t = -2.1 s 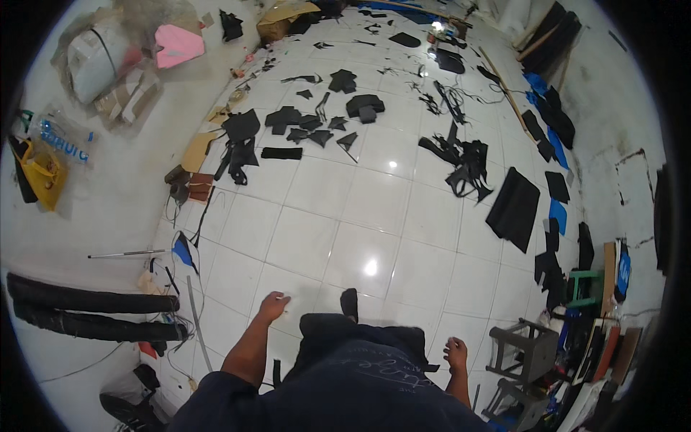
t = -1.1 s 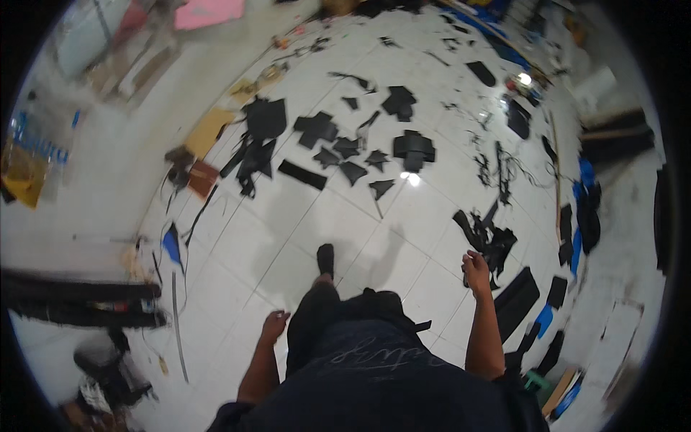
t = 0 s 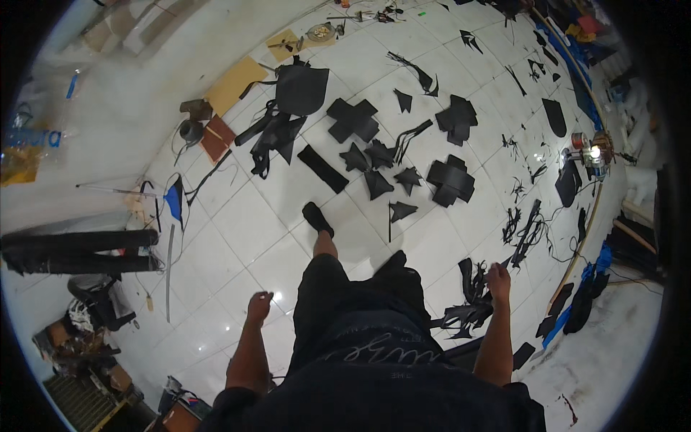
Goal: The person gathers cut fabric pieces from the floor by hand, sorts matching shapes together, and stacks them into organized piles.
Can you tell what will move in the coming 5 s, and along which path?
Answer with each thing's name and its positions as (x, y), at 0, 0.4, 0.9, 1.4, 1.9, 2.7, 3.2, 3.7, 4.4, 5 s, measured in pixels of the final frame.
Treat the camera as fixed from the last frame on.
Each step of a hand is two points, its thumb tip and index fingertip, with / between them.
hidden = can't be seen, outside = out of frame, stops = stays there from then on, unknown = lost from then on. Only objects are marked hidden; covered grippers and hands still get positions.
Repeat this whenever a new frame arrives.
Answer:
large rounded black fabric sheets: (301, 90) (301, 90) (301, 90) (301, 90) (249, 67) outside (515, 365) outside (504, 305) (535, 305)
single black fabric panel: hidden hidden hidden hidden hidden hidden (96, 39) (330, 134) hidden hidden
left hand: (271, 293)/(265, 292) (239, 223)/(235, 224) (299, 135)/(298, 140) (303, 121)/(297, 124) (245, 71)/(245, 69) unknown
right hand: (495, 265)/(491, 266) (336, 197)/(343, 188) (297, 154)/(301, 158) (300, 134)/(297, 143) (290, 133)/(301, 124) unknown

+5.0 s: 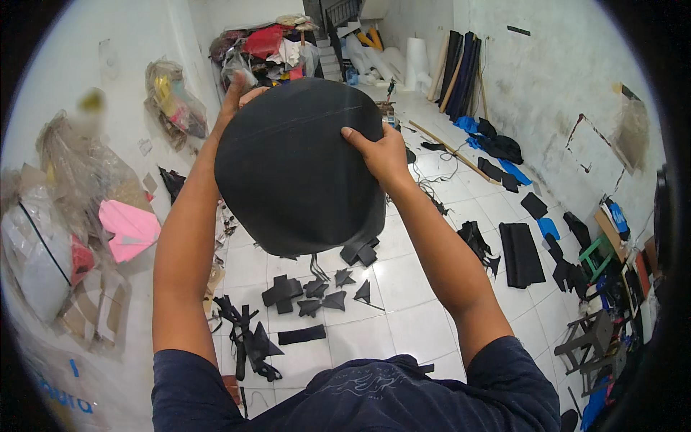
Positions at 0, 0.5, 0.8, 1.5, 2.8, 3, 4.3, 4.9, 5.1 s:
large rounded black fabric sheets: (300, 165) (320, 165) (320, 172) (305, 168) (257, 166) (269, 162) (271, 135) (406, 307) (443, 338)
single black fabric panel: hidden hidden hidden (381, 142) (402, 240) (365, 253) (354, 281) stops
left hand: (253, 72)/(281, 87) (302, 125)/(311, 102) (298, 129)/(311, 105) (277, 123)/(287, 99) (260, 128)/(279, 111) (262, 118)/(286, 102) (227, 135)/(211, 127) (390, 285)/(410, 289) (422, 298)/(443, 304)
right hand: (347, 134)/(356, 128) (364, 165)/(374, 156) (390, 158)/(384, 153) (366, 128)/(378, 129) (389, 189)/(403, 169) (338, 166)/(340, 140) (304, 139)/(296, 120) (396, 372)/(412, 353) (520, 353)/(552, 344)

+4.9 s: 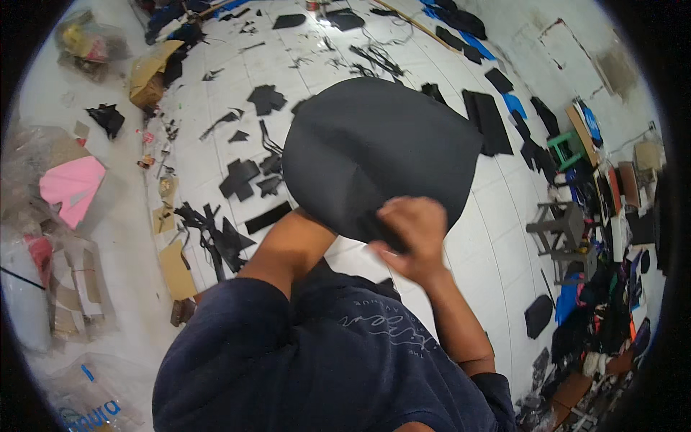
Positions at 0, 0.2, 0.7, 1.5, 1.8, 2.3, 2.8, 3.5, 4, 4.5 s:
large rounded black fabric sheets: (380, 160) (425, 195) (533, 233) (541, 225) (536, 215) (529, 204) (530, 208) (507, 238) (546, 311) (554, 331)
left hand: (357, 133)/(382, 139) (398, 147)/(422, 156) (492, 157)/(511, 185) (526, 175)/(528, 171) (521, 165)/(524, 159) (510, 144)/(514, 153) (511, 149)/(512, 153) (494, 188)/(490, 190) (472, 259)/(466, 254) (518, 249)/(512, 245)
right hand: (384, 240)/(400, 213) (518, 221)/(547, 219) (554, 284)/(558, 276) (539, 283)/(544, 278) (538, 274)/(540, 269) (537, 271)/(534, 260) (535, 269)/(539, 260) (529, 279)/(527, 275) (547, 314)/(544, 310) (549, 343)/(544, 344)

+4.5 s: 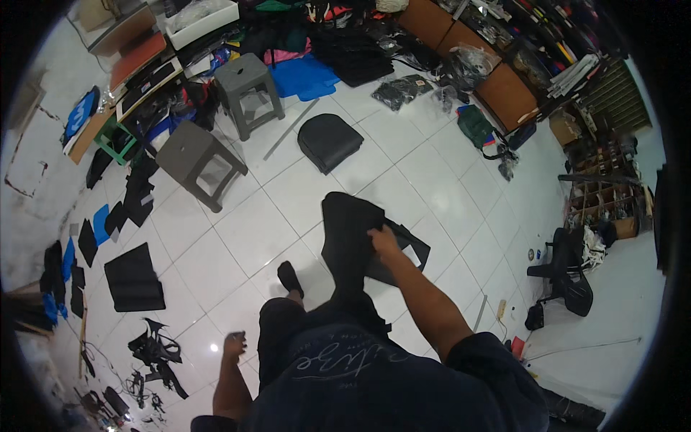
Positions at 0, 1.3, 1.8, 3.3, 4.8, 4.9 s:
large rounded black fabric sheets: (348, 238) (398, 114) hidden hidden hidden hidden
left hand: (243, 332)/(242, 334) (344, 250)/(337, 265) (374, 308)/(381, 309) outside outside outside
right hand: (370, 232)/(372, 227) (374, 145)/(375, 148) (299, 136)/(303, 137) (165, 343)/(166, 335) (131, 418)/(132, 417) (130, 416)/(132, 415)

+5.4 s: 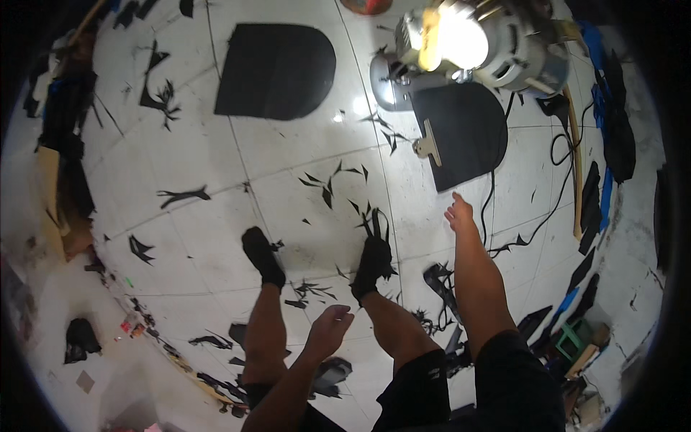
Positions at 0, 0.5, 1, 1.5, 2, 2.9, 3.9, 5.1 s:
thick stack of arch-shaped black panels: (461, 133) (468, 134) (434, 175) (249, 269) (115, 142) (278, 58) (277, 63) (165, 51)
thin stack of arch-shaped black panels: (275, 71) (275, 71) (275, 71) (275, 71) (275, 71) hidden (286, 73) (164, 30)
large metal bulldog clip: (426, 145) (438, 144) (401, 163) (235, 262) (122, 168) (231, 68) (238, 73) (148, 78)
left hand: (353, 317)/(349, 309) (350, 312)/(351, 308) (344, 307)/(341, 300) (258, 261)/(255, 251) (105, 171)/(112, 158) (234, 74)/(241, 77) (249, 90)/(243, 89) (133, 129)/(133, 111)
right hand: (456, 192)/(454, 197) (468, 172)/(467, 174) (453, 219)/(449, 218) (305, 318)/(327, 295) (303, 199)/(259, 194) (319, 95)/(330, 102) (331, 103)/(343, 115) (114, 75)/(139, 62)

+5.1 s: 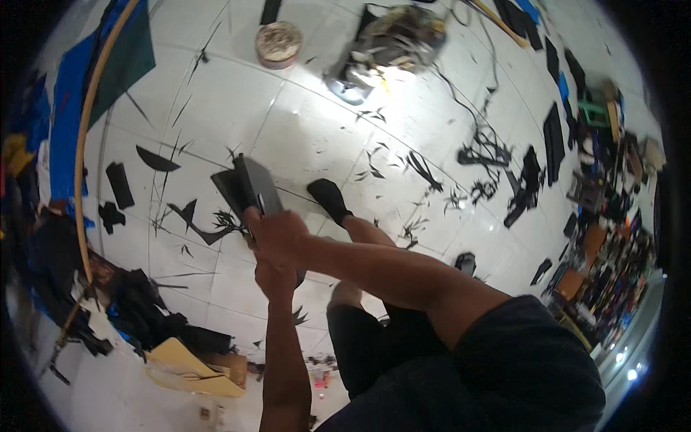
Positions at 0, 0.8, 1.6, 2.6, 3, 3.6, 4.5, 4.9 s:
thick stack of arch-shaped black panels: (262, 200) (316, 355) (501, 310) (592, 232) (582, 230) (590, 233) (589, 238) (591, 242)
thin stack of arch-shaped black panels: (235, 192) (306, 352) (469, 312) (586, 219) (575, 221) (585, 226) (585, 235) (588, 241)
large metal bulldog clip: (255, 221) (485, 318) (492, 350) (487, 327) (538, 314) (539, 310) (582, 276) (585, 262)
left hand: (290, 247)/(266, 243) (312, 374)/(304, 360) (518, 310)/(512, 302) (605, 230)/(601, 224) (592, 225)/(588, 222) (596, 230)/(593, 229) (592, 236)/(591, 234) (593, 244)/(592, 240)
right hand: (254, 237)/(260, 218) (472, 321)/(472, 318) (494, 353)/(494, 350) (490, 331)/(483, 331) (539, 317)/(534, 317) (540, 310)/(537, 311) (582, 279)/(581, 278) (585, 265)/(584, 264)

